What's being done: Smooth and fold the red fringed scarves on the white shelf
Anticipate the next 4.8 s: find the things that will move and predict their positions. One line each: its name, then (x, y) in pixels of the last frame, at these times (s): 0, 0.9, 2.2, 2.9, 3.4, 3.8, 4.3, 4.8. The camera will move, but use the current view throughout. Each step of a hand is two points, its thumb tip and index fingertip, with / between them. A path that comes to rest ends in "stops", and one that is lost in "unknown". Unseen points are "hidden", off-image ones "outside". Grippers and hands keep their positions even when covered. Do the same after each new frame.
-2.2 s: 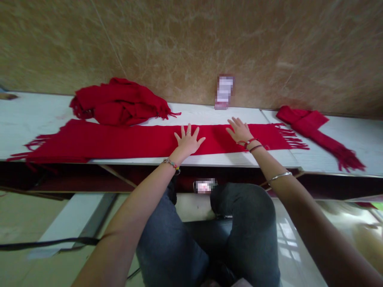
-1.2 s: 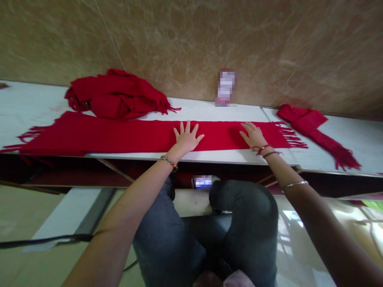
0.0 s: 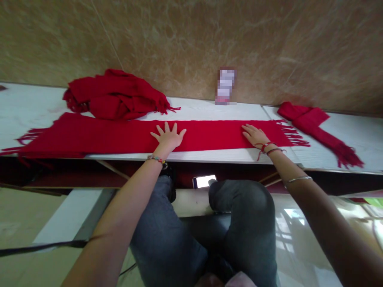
right hand: (241, 133)/(238, 127) (257, 132)/(255, 129) (257, 132)/(255, 129) (257, 132)/(256, 129) (257, 132)/(255, 129) (257, 132)/(256, 128) (232, 139)/(227, 132) (215, 142)/(211, 133)

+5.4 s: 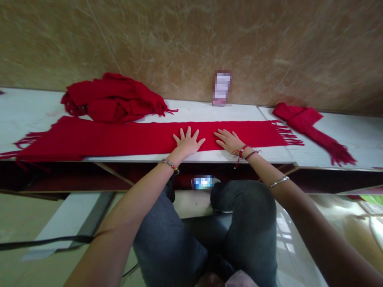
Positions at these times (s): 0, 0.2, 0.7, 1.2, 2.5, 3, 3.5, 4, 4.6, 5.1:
left hand: (205, 138)/(197, 130) (203, 137)/(194, 130) (201, 137)/(194, 129) (201, 137)/(193, 129) (204, 132)/(197, 126) (203, 130)/(196, 124) (189, 127)/(178, 123) (168, 125)/(155, 121) (134, 127)/(115, 129) (100, 129)/(66, 132)
right hand: (218, 141)/(214, 133) (238, 137)/(235, 131) (220, 141)/(216, 134) (240, 133)/(240, 125) (257, 126)/(257, 123) (224, 130)/(220, 125) (246, 123)/(246, 116) (229, 129)/(225, 124) (230, 133)/(225, 126) (241, 133)/(237, 128)

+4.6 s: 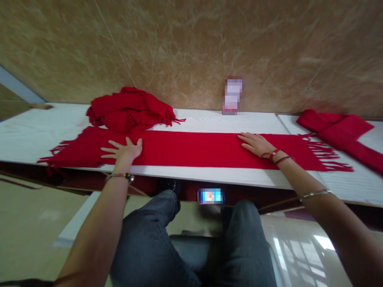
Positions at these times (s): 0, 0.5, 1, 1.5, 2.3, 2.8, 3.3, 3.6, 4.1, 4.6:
long red fringed scarf: (181, 149) (181, 149) (181, 149) (181, 149) (186, 149) (187, 152) (186, 160) stops
left hand: (142, 137)/(126, 138) (111, 140)/(84, 142) (104, 140)/(82, 135) (181, 140)/(180, 132) (188, 136)/(191, 134) (176, 138)/(176, 139) (171, 152)/(172, 153) (170, 161)/(173, 162) (187, 154)/(189, 153) (187, 162)/(192, 162)
right hand: (241, 145)/(236, 137) (255, 146)/(251, 139) (249, 147)/(243, 140) (264, 143)/(259, 135) (281, 141)/(277, 140) (316, 140)/(314, 140) (328, 158)/(324, 160) (328, 163)/(321, 165) (259, 165)/(252, 160) (273, 160)/(260, 159)

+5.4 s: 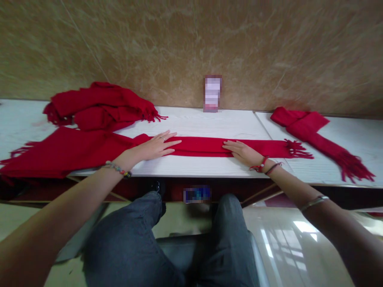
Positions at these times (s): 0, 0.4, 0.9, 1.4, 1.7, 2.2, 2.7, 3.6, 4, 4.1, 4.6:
long red fringed scarf: (165, 147) (166, 139) (166, 144) stops
left hand: (172, 149)/(179, 142) (173, 139)/(184, 138) (169, 148)/(185, 146) (173, 149)/(186, 147) (186, 149)/(196, 143) (181, 146)/(198, 143) (176, 149)/(195, 145) (208, 154)/(211, 143) unknown
right hand: (231, 152)/(220, 148) (224, 143)/(213, 140) (231, 150)/(219, 148) (232, 151)/(220, 149) (231, 149)/(219, 146) (233, 148)/(222, 145) (234, 149)/(223, 146) (231, 152)/(224, 149) (219, 144)/(214, 137) (221, 146)/(216, 139) (276, 144)/(275, 138)

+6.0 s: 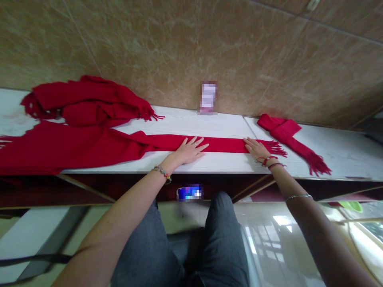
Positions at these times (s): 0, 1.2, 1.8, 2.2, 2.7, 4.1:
left hand: (205, 154)/(208, 145) (204, 154)/(207, 145) (186, 153)/(187, 144) (177, 150)/(180, 141) (143, 149)/(142, 138) (108, 143)/(116, 139)
right hand: (246, 146)/(243, 140) (230, 138)/(227, 134) (216, 142)/(213, 134) (223, 140)/(216, 135) (207, 153)/(199, 147) (213, 150)/(204, 150)

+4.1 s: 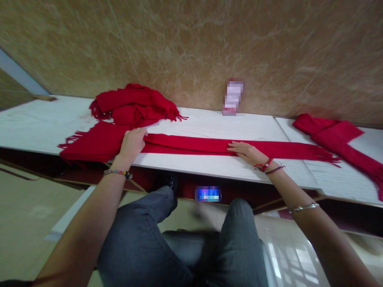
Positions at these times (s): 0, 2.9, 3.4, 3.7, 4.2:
left hand: (141, 138)/(146, 136) (118, 134)/(115, 123) (139, 132)/(146, 120) (135, 135)/(142, 128) (164, 140)/(172, 134)
right hand: (235, 152)/(225, 151) (207, 149)/(202, 140) (207, 149)/(199, 143) (228, 151)/(220, 141) (249, 150)/(238, 143)

